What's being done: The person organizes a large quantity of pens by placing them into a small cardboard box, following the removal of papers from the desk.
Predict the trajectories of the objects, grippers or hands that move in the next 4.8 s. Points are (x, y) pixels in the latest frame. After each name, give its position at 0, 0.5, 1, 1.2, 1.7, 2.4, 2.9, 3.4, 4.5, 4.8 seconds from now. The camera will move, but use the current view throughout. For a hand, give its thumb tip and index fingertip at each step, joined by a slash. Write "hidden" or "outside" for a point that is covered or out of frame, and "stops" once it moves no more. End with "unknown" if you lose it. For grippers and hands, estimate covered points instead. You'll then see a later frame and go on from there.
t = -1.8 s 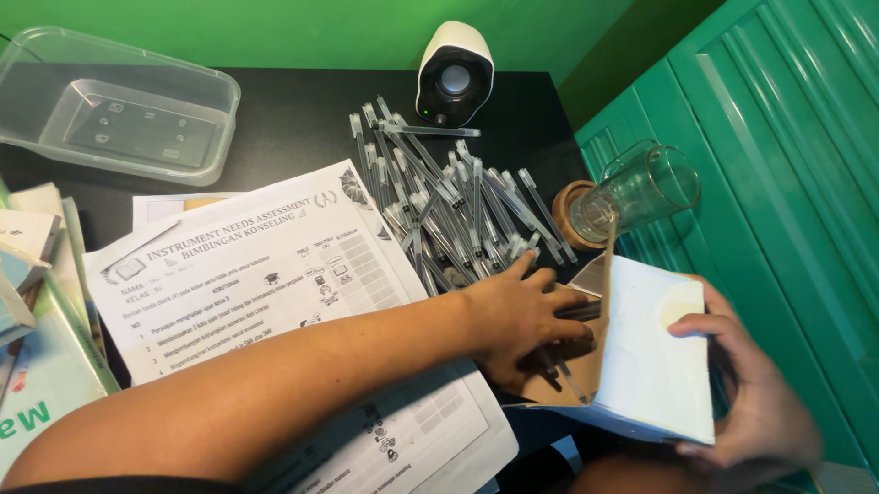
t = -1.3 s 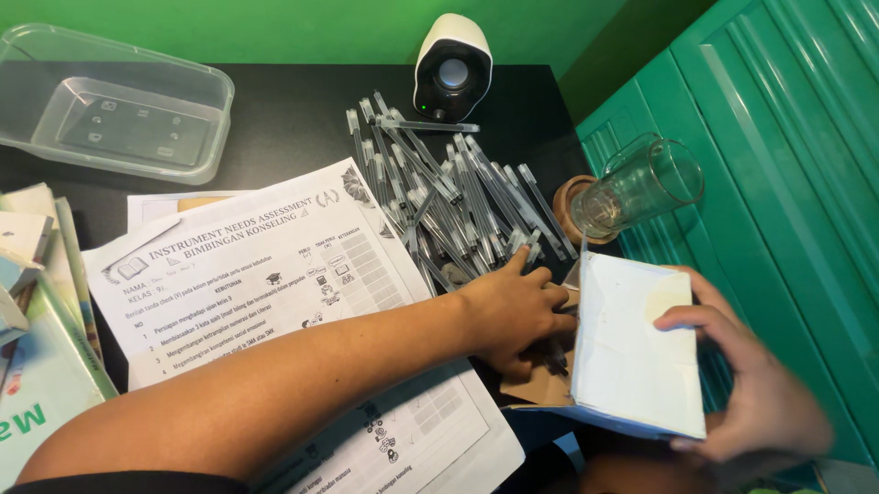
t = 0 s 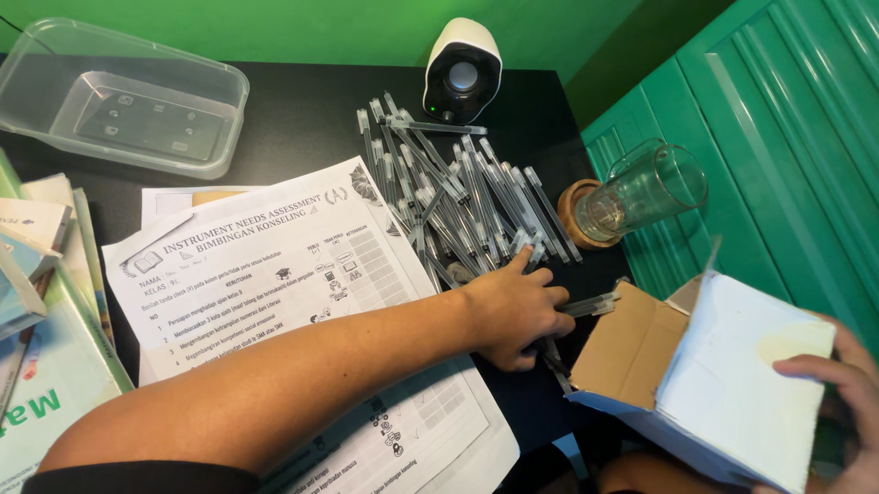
small white cardboard box: (714, 377) (732, 362) (700, 351) (696, 364) (504, 307) (300, 368) (297, 473) (289, 449) (326, 362) (348, 369)
clear capped pen: hidden hidden hidden hidden (460, 156) (235, 197) (13, 288) (85, 191) (52, 99) (107, 227)
left hand: (527, 362)/(558, 333) (542, 360)/(577, 309) (542, 348)/(580, 306) (572, 331)/(598, 296) (432, 255)/(474, 205) (195, 210)/(242, 174) outside/(101, 308) (127, 313)/(150, 284) (135, 229)/(167, 194) (278, 433)/(198, 292)
right hand: (750, 480)/(789, 365) (809, 358)/(788, 363) (774, 369)/(797, 349) (721, 357)/(748, 328) (534, 362)/(524, 307) (405, 353)/(384, 283) (461, 362)/(423, 329) (458, 466)/(419, 404) (466, 422)/(490, 399) (462, 434)/(470, 393)

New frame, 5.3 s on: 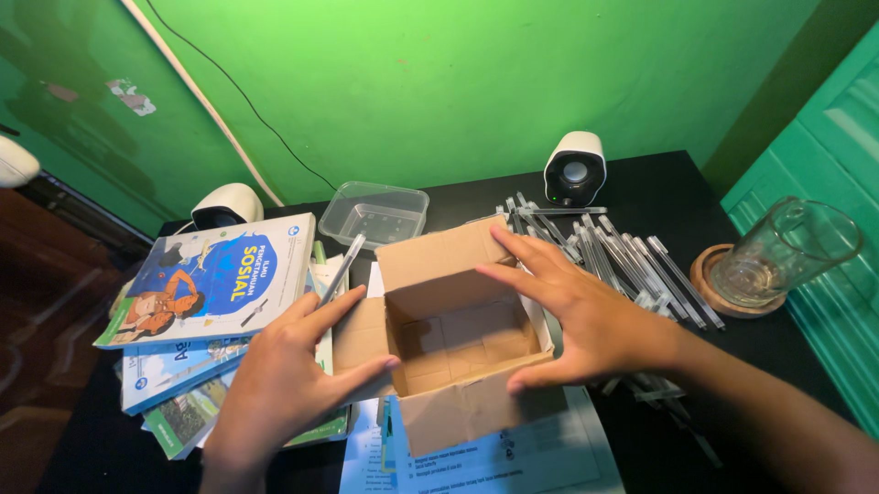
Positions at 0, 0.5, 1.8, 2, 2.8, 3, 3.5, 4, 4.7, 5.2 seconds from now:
small white cardboard box: (460, 336) (462, 326) (457, 329) (460, 324) (462, 325) (468, 324) (480, 325) (483, 326) (474, 324) (473, 310)
clear capped pen: (341, 272) (364, 282) (327, 254) (384, 225) (442, 240) (442, 238) (442, 241) (443, 239) (407, 235) (426, 298)
left hand: (396, 366)/(361, 285) (389, 378)/(378, 289) (412, 330)/(351, 255) (441, 325)/(402, 240) (456, 316)/(450, 245) (459, 314)/(445, 246) (460, 312)/(447, 248) (465, 312)/(447, 248) (431, 317)/(426, 263) (425, 387)/(428, 359)
right hand: (513, 387)/(484, 267) (511, 376)/(484, 262) (484, 363)/(536, 352) (488, 368)/(552, 351) (508, 440)/(500, 342) (532, 414)/(528, 321) (581, 306)/(598, 306) (546, 316)/(566, 302) (593, 415)/(579, 333) (560, 367)/(538, 338)

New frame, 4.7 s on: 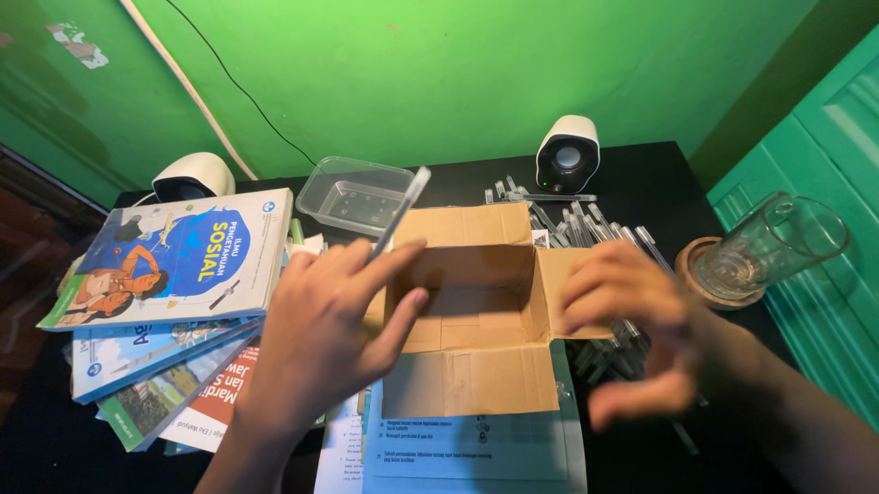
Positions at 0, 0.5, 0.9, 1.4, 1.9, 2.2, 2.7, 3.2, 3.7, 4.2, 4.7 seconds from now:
small white cardboard box: (467, 310) (464, 296) (462, 284) (462, 289) (461, 284) (465, 284) (460, 285) (464, 284) (467, 285) (466, 296) (467, 300)
clear capped pen: (398, 215) (417, 283) (379, 252) (467, 292) (457, 288) (461, 289) (460, 285) (461, 283) (461, 289) (462, 304) (404, 210)
left hand: (423, 303)/(418, 246) (415, 374)/(418, 346) (424, 325)/(391, 309) (458, 357)/(437, 346) (453, 353)/(436, 343) (459, 351)/(438, 344) (458, 350)/(438, 341) (458, 351)/(438, 342) (460, 356)/(443, 343) (450, 359)/(448, 341) (424, 294)/(412, 245)
right hand: (590, 402)/(577, 320) (554, 353)/(531, 324) (515, 345)/(502, 294) (516, 356)/(511, 335) (595, 342)/(571, 237) (591, 314)/(580, 231) (546, 368)/(513, 312) (521, 360)/(543, 321) (558, 169)/(517, 200) (489, 265)/(482, 246) (478, 277)/(478, 257)

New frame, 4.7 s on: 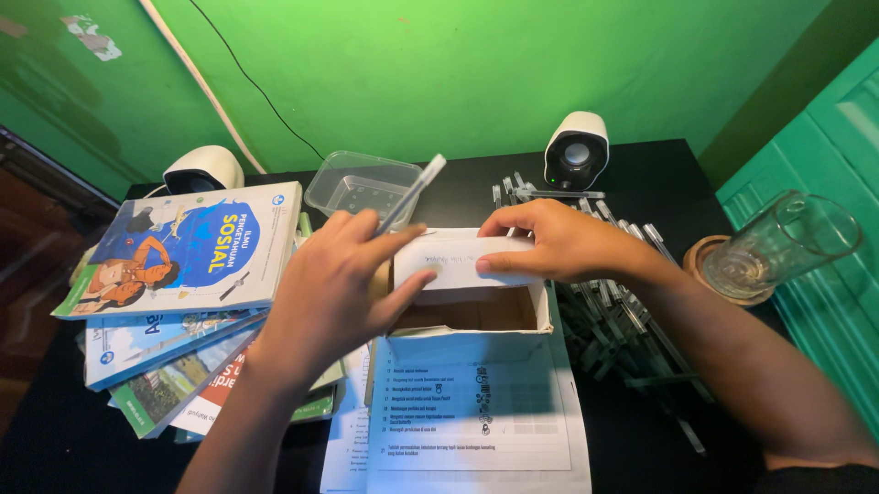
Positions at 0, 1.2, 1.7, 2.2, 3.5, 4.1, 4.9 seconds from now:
clear capped pen: (409, 199) (311, 196) (383, 186) (414, 212) (421, 204) (499, 211) (488, 253)
left hand: (427, 283)/(417, 235) (339, 238)/(326, 245) (430, 267)/(397, 245) (430, 279)/(423, 256) (425, 256)/(427, 241) (483, 290)/(504, 268) (468, 265)/(469, 250)
right hand: (482, 269)/(482, 249) (440, 264)/(470, 256) (452, 261)/(469, 253) (478, 273)/(470, 251) (476, 274)/(473, 251) (504, 208)/(490, 209) (482, 256)/(483, 244)

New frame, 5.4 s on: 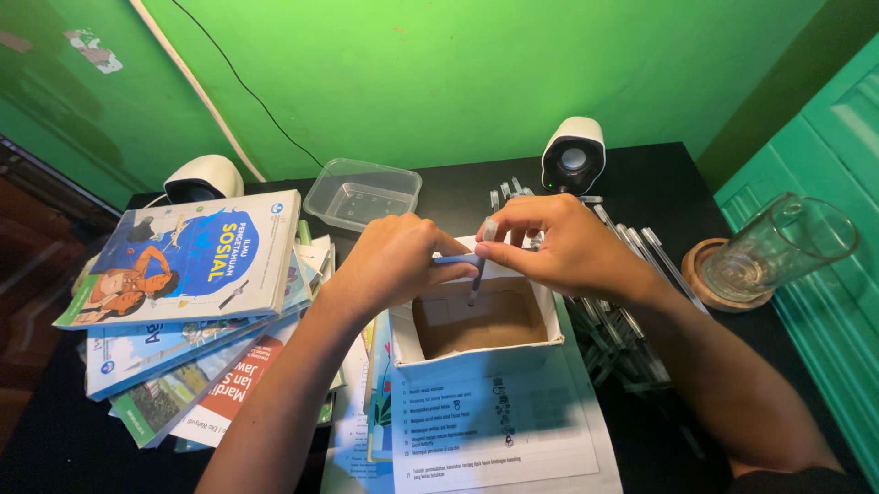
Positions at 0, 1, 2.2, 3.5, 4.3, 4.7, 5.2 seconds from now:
clear capped pen: (481, 263) (530, 258) (535, 250) (535, 250) (535, 250) (535, 250) (527, 238)
clear capped pen: hidden hidden hidden (583, 235) (495, 215) (497, 239) (505, 246)
left hand: (471, 276)/(466, 261) (470, 276)/(460, 262) (479, 280)/(455, 270) (478, 280)/(459, 272) (503, 250)/(507, 244) (500, 260)/(489, 252) (506, 261)/(482, 249)
right hand: (481, 253)/(485, 247) (523, 258)/(524, 242) (581, 265)/(573, 231) (613, 247)/(610, 240) (524, 287)/(530, 271) (519, 273)/(549, 268) (502, 256)/(505, 211)

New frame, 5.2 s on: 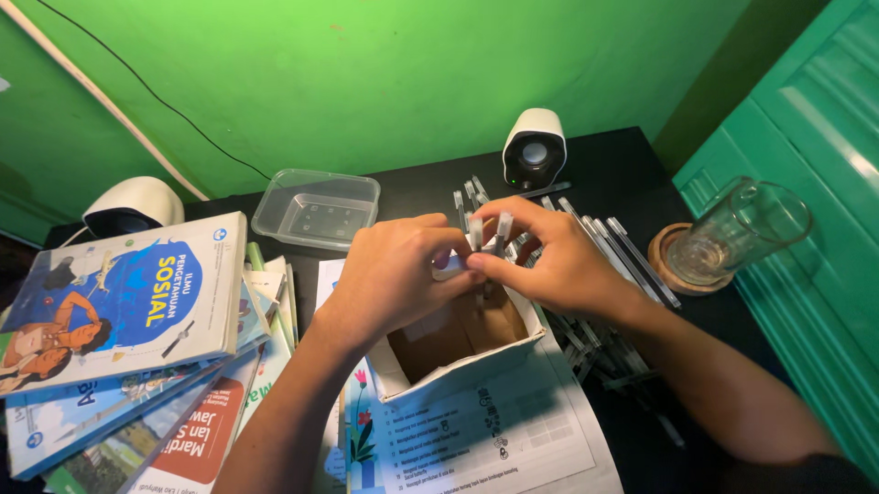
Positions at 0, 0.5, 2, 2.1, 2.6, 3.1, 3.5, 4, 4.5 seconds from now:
clear capped pen: (499, 247) (499, 252) (457, 266) (454, 264) (440, 267) (437, 263) (434, 262) (433, 263) (416, 273)
clear capped pen: (477, 255) (489, 252) (448, 265) (446, 263) (431, 268) (429, 266) (424, 264) (426, 266) (410, 274)
left hand: (479, 271)/(454, 261) (466, 290)/(447, 278) (456, 297)/(428, 284) (455, 292)/(427, 279) (447, 288)/(418, 281) (439, 283)/(418, 280) (438, 281)/(425, 274) (438, 282)/(430, 274) (419, 285)/(417, 277)
right hand: (474, 266)/(473, 219) (485, 260)/(485, 248) (441, 275)/(435, 266) (441, 274)/(433, 261) (430, 279)/(427, 263) (520, 238)/(528, 229) (523, 263)/(546, 255) (449, 271)/(436, 226) (409, 262)/(405, 251)

